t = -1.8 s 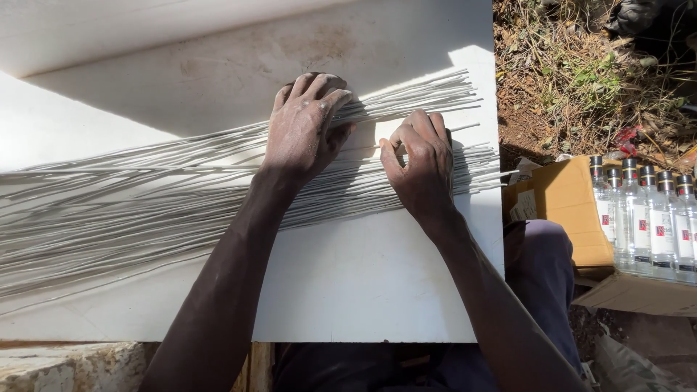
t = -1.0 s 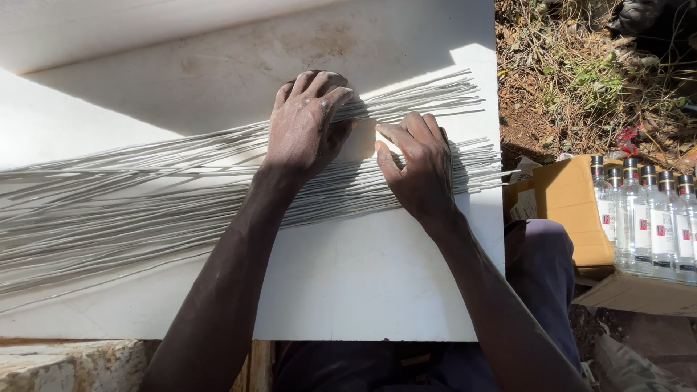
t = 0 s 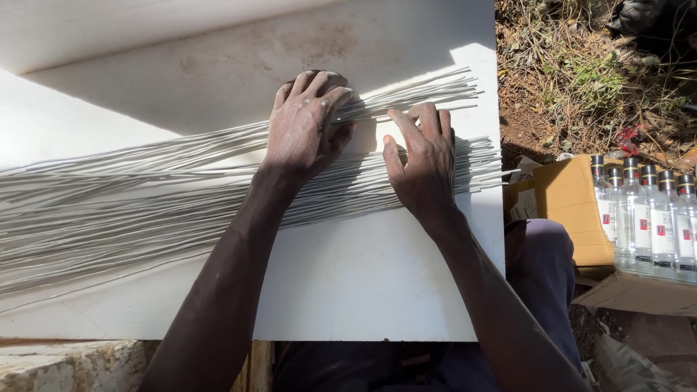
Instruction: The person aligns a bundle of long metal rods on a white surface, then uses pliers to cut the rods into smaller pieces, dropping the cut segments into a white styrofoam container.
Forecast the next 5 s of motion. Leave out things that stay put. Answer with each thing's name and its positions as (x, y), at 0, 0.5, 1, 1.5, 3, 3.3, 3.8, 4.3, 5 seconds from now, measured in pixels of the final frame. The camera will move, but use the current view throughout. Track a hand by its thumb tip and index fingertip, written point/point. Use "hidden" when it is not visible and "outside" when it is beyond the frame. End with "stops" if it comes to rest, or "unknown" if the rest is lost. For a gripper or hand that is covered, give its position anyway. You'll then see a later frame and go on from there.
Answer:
left hand: (350, 126)/(351, 101) (354, 121)/(352, 99) (338, 109)/(334, 94) (332, 109)/(326, 105) (335, 123)/(343, 118) (343, 137)/(347, 122) (342, 127)/(345, 123) (333, 116)/(347, 118) (344, 122)/(348, 121)
right hand: (393, 138)/(389, 112) (392, 139)/(403, 151) (389, 141)/(398, 155) (389, 137)/(384, 101) (386, 138)/(386, 134) (383, 136)/(384, 136) (375, 141)/(392, 157) (390, 125)/(384, 109) (392, 128)/(387, 119)

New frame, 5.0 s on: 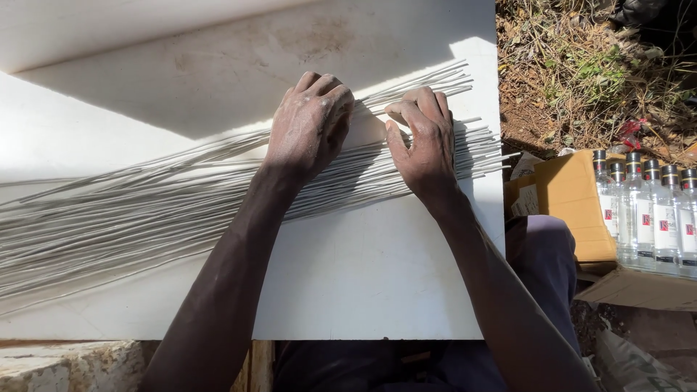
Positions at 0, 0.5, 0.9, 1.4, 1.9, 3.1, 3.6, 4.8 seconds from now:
left hand: (343, 119)/(347, 118) (335, 107)/(345, 114) (339, 107)/(344, 114) (327, 115)/(347, 117) (328, 116)/(349, 111) (332, 119)/(352, 107) (352, 124)/(351, 109) (356, 115)/(345, 109)
right hand: (391, 125)/(385, 116) (393, 123)/(392, 125) (390, 125)/(396, 135) (385, 128)/(386, 127) (385, 127)/(383, 89) (396, 124)/(394, 133) (393, 122)/(387, 125) (407, 118)/(399, 112)

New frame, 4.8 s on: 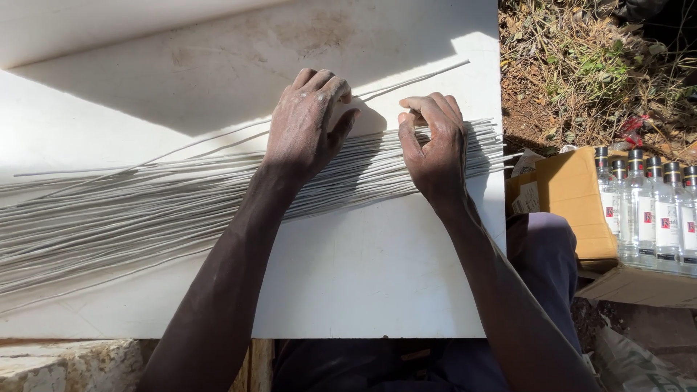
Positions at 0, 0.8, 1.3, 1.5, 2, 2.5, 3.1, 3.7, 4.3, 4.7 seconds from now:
bundle of long metal rods: (234, 198) (238, 206) (257, 208) (261, 214) (231, 235) (193, 244) (207, 229) (228, 216) (227, 221) (277, 221)
left hand: (356, 112)/(345, 105) (385, 174)/(381, 135) (390, 210)/(414, 167) (384, 218)/(412, 177) (395, 223)/(409, 182) (383, 206)/(386, 175) (425, 230)/(439, 184) (444, 199)/(456, 174) (448, 198)/(463, 169) (460, 200)/(470, 178)
right hand: (409, 115)/(400, 109) (506, 110)/(494, 97) (511, 131)/(510, 94) (505, 150)/(490, 106) (478, 176)/(458, 127) (485, 176)/(478, 134) (444, 221)/(473, 175) (462, 213)/(487, 173) (473, 214)/(491, 175) (491, 224)/(512, 179)

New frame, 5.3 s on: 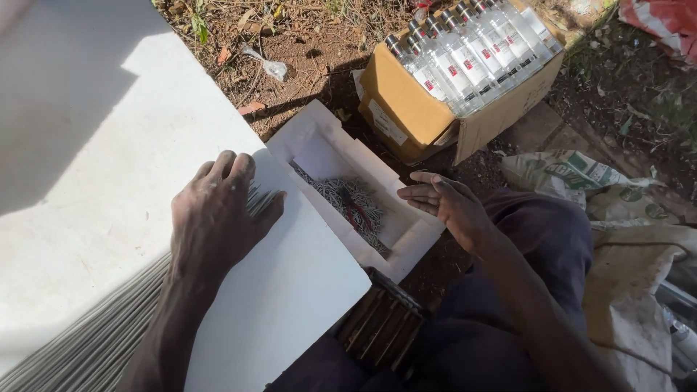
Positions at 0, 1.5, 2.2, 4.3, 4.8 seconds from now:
bundle of long metal rods: (103, 332) (95, 325) (97, 335) (132, 302) (132, 302)
left hand: (280, 200)/(248, 181) (292, 199)/(256, 181) (241, 173)/(244, 158) (229, 224)/(229, 188) (372, 187)/(377, 149)
right hand: (434, 177)/(411, 174) (395, 186)/(383, 172) (263, 249)/(251, 239) unknown

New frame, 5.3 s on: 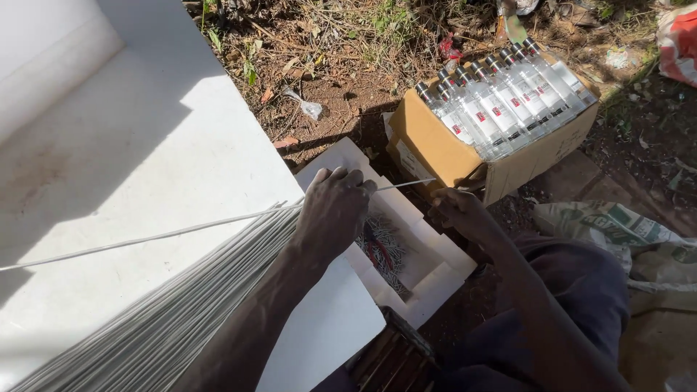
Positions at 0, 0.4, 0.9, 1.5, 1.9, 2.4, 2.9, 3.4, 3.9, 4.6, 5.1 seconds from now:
single long metal rod: (223, 222) (235, 233) (231, 226) (254, 212) (294, 209) (305, 213) (277, 202) (223, 197) (249, 228) (276, 220) (253, 225)
red-handled pliers: (376, 245) (376, 245) (376, 245) (376, 245) (376, 245) (376, 235) (382, 231) (426, 193) (447, 198) (447, 197) (434, 189)
left hand: (362, 200)/(370, 193) (337, 221)/(336, 231) (363, 204)/(372, 197) (376, 200)/(372, 200) (370, 194)/(371, 194) (366, 201)/(365, 183) (359, 185)/(362, 182) (356, 183)/(361, 175) (346, 197)/(354, 188) (386, 178)/(391, 177) (383, 166)/(388, 168)
right hand: (436, 201)/(433, 195) (436, 203)/(432, 192) (431, 207)/(429, 198) (412, 235)/(408, 229) (398, 251)/(396, 248) (374, 243)/(379, 238) (381, 228)/(373, 230) (426, 211)/(434, 205) (439, 212)/(438, 220) (429, 206)/(436, 227) (421, 195)/(420, 224)

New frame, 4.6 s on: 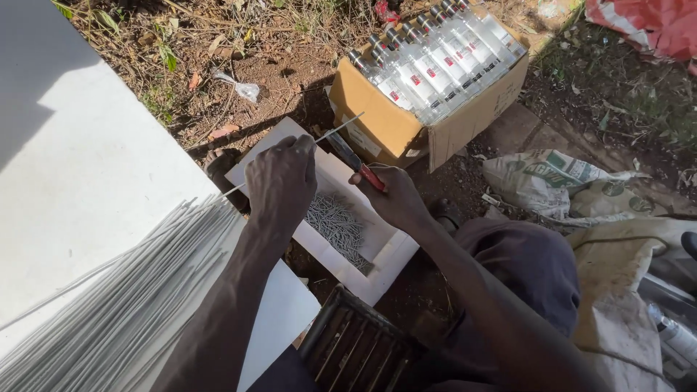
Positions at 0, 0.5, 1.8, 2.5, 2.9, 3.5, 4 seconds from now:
single long metal rod: (191, 215) (169, 223) (173, 224) (180, 225) (175, 224) (182, 225) (184, 223)
red-handled pliers: (359, 167) (318, 153) (329, 145) (338, 151) (335, 149) (347, 164) (341, 169)
right hand: (353, 177)/(363, 196) (342, 168)/(347, 196) (338, 153)/(344, 177) (332, 160)/(337, 180) (338, 159)/(345, 180) (352, 166)/(345, 172) (353, 163)/(341, 186)

